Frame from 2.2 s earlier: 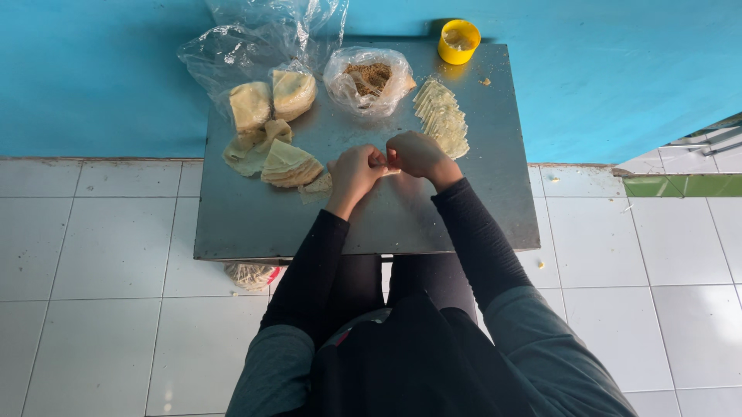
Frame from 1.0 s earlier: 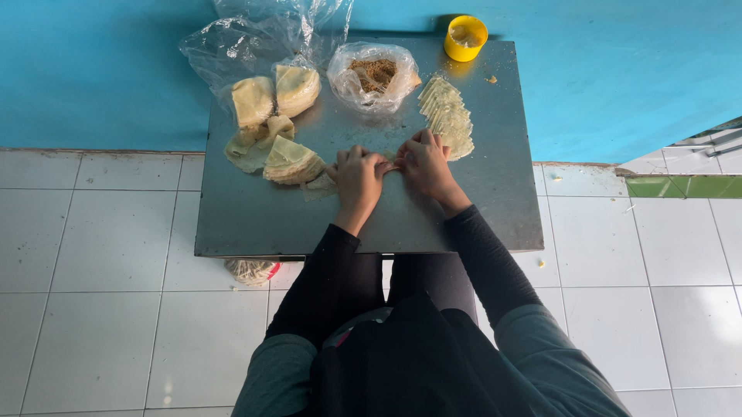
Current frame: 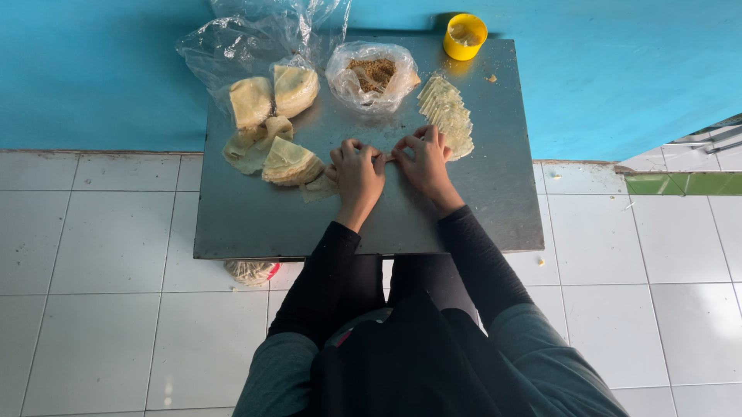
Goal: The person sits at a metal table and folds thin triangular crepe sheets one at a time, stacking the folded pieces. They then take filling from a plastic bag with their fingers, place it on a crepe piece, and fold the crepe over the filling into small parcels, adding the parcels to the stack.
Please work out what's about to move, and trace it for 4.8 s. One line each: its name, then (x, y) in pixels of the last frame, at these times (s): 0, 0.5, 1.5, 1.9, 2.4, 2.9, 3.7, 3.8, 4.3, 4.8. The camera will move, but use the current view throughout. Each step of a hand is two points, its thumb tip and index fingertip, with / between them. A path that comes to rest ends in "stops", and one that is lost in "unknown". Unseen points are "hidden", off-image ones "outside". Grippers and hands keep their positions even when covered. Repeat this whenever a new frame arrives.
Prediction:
thin crepe parcel: (388, 158) (382, 144) hidden hidden hidden (368, 138) hidden hidden hidden hidden
clear plastic bag: (305, 21) (305, 21) (323, 56) (333, 103) (339, 99) (367, 133) (357, 101) (341, 96) (285, 103) (294, 135)
left hand: (381, 160)/(377, 159) (373, 126)/(362, 117) (368, 112)/(363, 95) (380, 168)/(330, 142) (320, 129)/(310, 110) (324, 125)/(306, 91) (292, 93)/(287, 86) (293, 84)/(280, 75) (252, 119)/(248, 94) (267, 157)/(256, 125)
right hand: (393, 155)/(398, 148) (383, 124)/(393, 119) (387, 125)/(386, 103) (345, 135)/(337, 70) (377, 124)/(394, 74) (438, 113)/(424, 100) (417, 94)/(422, 87) (391, 97)/(389, 92) (320, 119)/(319, 76) (326, 148)/(315, 115)

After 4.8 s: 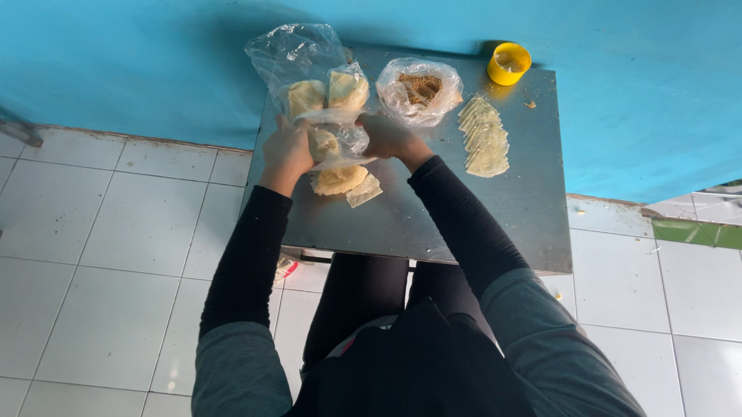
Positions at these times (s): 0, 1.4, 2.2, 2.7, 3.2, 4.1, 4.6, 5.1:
clear plastic bag: (334, 139) (351, 125) stops
triangular crepe sheet: (488, 161) (477, 163) (433, 175) stops
small clear plastic spoon: hidden hidden hidden (419, 92) (429, 103) (444, 176) (440, 183) (455, 176)
left hand: (305, 156)/(300, 126) (469, 167)/(464, 162) (427, 162)/(420, 156) (423, 168)/(418, 161) (420, 170)/(416, 168) (415, 171)/(412, 166) (413, 171)/(411, 166) (411, 165)/(415, 165)
right hand: (362, 155)/(356, 122) (484, 164)/(486, 160) (446, 129)/(450, 116) (430, 100)/(431, 93) (451, 101)/(452, 97) (470, 182)/(464, 177) (461, 204)/(451, 187) (479, 198)/(475, 186)

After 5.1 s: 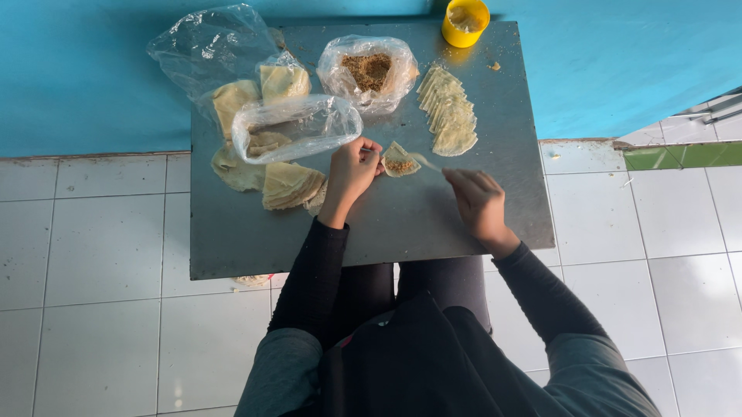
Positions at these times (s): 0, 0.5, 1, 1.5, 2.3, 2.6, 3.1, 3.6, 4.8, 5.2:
clear plastic bag: (296, 127) (296, 127) (296, 127) (296, 127) (296, 127) (296, 127) (296, 127) (296, 127) (296, 127) (271, 128)
triangular crepe sheet: (399, 161) (403, 161) (401, 159) (399, 159) (393, 155) (393, 159) (395, 152) (396, 152) (395, 131) (382, 124)
small clear plastic spoon: (424, 161) (383, 65) stops
left hand: (376, 151)/(380, 150) (394, 161)/(391, 157) (391, 165)/(390, 159) (397, 168)/(391, 162) (390, 154)/(385, 149) (390, 158)/(387, 154) (391, 154)/(381, 153) (392, 154)/(387, 151) (402, 131)/(389, 132) (378, 126)/(372, 126)
right hand: (453, 179)/(447, 168) (402, 101)/(409, 75) (416, 169)/(420, 165) (406, 173)/(402, 159) (395, 158)/(398, 155) (396, 157)/(400, 152) (401, 152)/(408, 150) (403, 160)/(406, 152) (432, 118)/(438, 115) (440, 151)/(444, 146)

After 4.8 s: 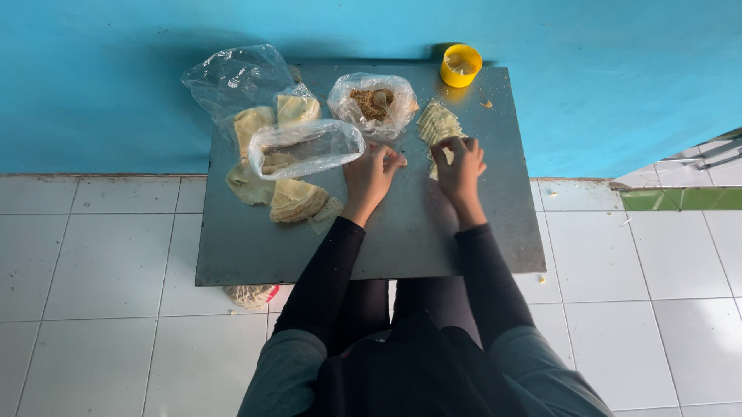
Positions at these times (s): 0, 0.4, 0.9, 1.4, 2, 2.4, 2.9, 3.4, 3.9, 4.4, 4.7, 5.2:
clear plastic bag: (306, 148) (283, 149) (306, 152) stops
triangular crepe sheet: (397, 160) (384, 149) hidden hidden hidden hidden hidden hidden hidden hidden hidden hidden
triangular crepe sheet: hidden hidden hidden hidden hidden hidden (460, 144) (457, 153) (411, 183) (384, 191) stops
triangular crepe sheet: hidden hidden hidden hidden hidden hidden (457, 159) (459, 163) (472, 159) (431, 186) (438, 186) (422, 201)
triangular crepe sheet: hidden hidden (456, 151) (457, 150) (488, 155) (497, 159) (470, 150) (471, 152) (488, 163) (454, 187) (484, 175) (456, 188)
left hand: (403, 160)/(391, 160) (379, 151)/(374, 152) (305, 155)/(291, 138) (446, 176)/(446, 169) (428, 163)/(435, 156) (456, 157)/(470, 149) (446, 146)/(450, 124) (455, 151)/(446, 149) (398, 181)/(391, 181) (392, 193)/(384, 181) (426, 190)/(419, 184) (412, 202)/(410, 191)
right hand: (431, 149)/(437, 147) (439, 179)/(442, 175) (474, 144)/(471, 145) (473, 144)/(469, 144) (500, 146)/(494, 144) (496, 156)/(494, 150) (467, 149)/(469, 148) (469, 148)/(466, 147) (476, 159)/(476, 157) (463, 183)/(461, 166) (496, 171)/(501, 154) (456, 198)/(456, 181)

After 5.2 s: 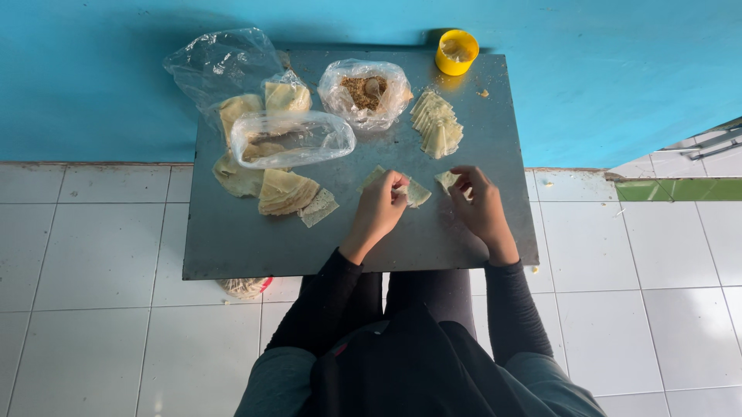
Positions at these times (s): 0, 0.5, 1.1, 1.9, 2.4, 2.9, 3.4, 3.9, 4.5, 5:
small clear plastic spoon: (379, 87) (379, 87) (379, 87) (383, 90) (390, 92) (393, 180) (388, 194) (404, 190) (377, 93) (377, 93)
triangular crepe sheet: (415, 193) (398, 216) stops
left hand: (405, 194)/(403, 182) (371, 200)/(360, 190) (364, 186)/(360, 179) (369, 186)/(363, 180) (364, 187)/(357, 179) (363, 187)/(356, 178) (361, 187)/(356, 178) (360, 188)/(358, 177) (368, 186)/(366, 175) (368, 187)/(365, 174)
right hand: (450, 190)/(451, 173) (427, 215)/(429, 211) (410, 137)/(400, 106) (410, 83)/(401, 82) (430, 97)/(417, 96) (431, 174)/(417, 176) (413, 203)/(402, 194) (434, 199)/(426, 192) (394, 144)/(396, 133) (397, 191)/(401, 186)

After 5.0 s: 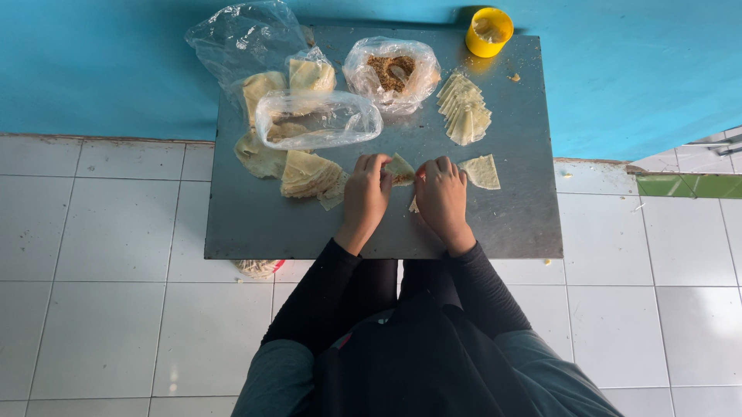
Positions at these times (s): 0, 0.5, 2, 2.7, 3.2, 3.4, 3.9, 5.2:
triangular crepe sheet: (400, 170) (398, 169) (395, 165) (395, 162) (396, 161) (396, 155) (397, 151) hidden
triangular crepe sheet: (414, 205) (414, 205) (414, 205) (414, 205) (414, 205) (414, 205) (414, 205) (398, 162)
left hand: (388, 172)/(386, 158) (394, 173)/(391, 167) (384, 171)/(386, 171) (391, 166)/(385, 163) (393, 162)/(386, 159) (391, 151)/(382, 146) (405, 155)/(395, 144) (398, 167)/(388, 164)
right hand: (417, 177)/(421, 172) (407, 183)/(405, 172) (400, 177)/(405, 169) (402, 168)/(406, 161) (402, 163)/(406, 155) (401, 150)/(409, 142) (415, 186)/(420, 169) (410, 148)/(413, 141)

